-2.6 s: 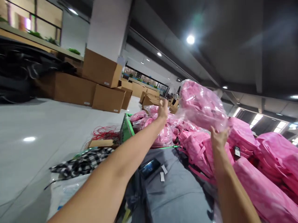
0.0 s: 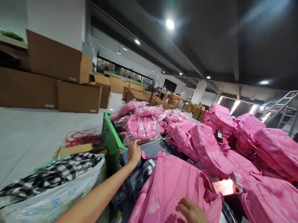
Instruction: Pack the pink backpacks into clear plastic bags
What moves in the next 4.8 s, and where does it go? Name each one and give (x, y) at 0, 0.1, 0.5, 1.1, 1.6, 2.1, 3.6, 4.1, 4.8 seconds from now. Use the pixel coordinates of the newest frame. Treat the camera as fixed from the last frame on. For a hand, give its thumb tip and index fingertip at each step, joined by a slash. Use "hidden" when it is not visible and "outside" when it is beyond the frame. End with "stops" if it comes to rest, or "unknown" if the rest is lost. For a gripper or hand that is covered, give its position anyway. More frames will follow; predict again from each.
pink backpack with mesh back panel: (176, 192) (174, 190) (173, 184) (173, 183) (172, 188) (182, 201) (174, 205) (178, 201) outside
left hand: (141, 144)/(143, 141) (152, 149)/(152, 152) (156, 152)/(153, 155) (160, 149)/(156, 154) (161, 147)/(155, 153) (179, 160)/(176, 159) outside (181, 166)/(181, 159) (175, 174)/(176, 174)
right hand: (178, 213)/(176, 210) (178, 187)/(172, 184) (163, 156)/(160, 154) (165, 156)/(163, 153) (165, 182)/(167, 184) outside (198, 170)/(201, 170) (197, 177)/(198, 171) (192, 190)/(192, 187)

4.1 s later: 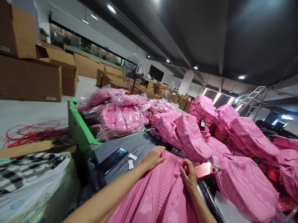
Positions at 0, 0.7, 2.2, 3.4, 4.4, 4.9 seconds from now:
pink backpack with mesh back panel: (161, 192) (151, 222) (161, 193) (158, 210) (151, 211) (156, 198)
left hand: (165, 158)/(165, 151) (158, 166)/(159, 166) (175, 177)/(172, 167) (167, 210)/(172, 197) (169, 200)/(168, 179) (170, 200)/(168, 179)
right hand: (181, 167)/(182, 161) (175, 179)/(175, 176) (184, 167)/(181, 161) outside (174, 184)/(173, 175) unknown

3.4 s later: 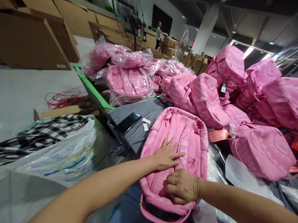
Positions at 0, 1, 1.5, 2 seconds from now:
pink backpack with mesh back panel: (173, 161) (168, 161) (171, 154) (171, 156)
left hand: (181, 163)/(186, 154) (183, 157)/(182, 141) stops
right hand: (168, 199)/(165, 195) (187, 145)/(186, 138) unknown

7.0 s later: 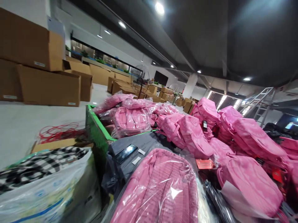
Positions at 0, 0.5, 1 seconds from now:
pink backpack with mesh back panel: hidden (164, 185) (162, 174)
clear plastic bag: hidden (163, 190) (153, 189)

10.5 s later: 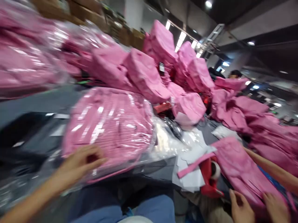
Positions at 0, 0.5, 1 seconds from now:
right hand: (231, 193)/(231, 199) (220, 187)/(219, 191) (211, 201)/(212, 211)

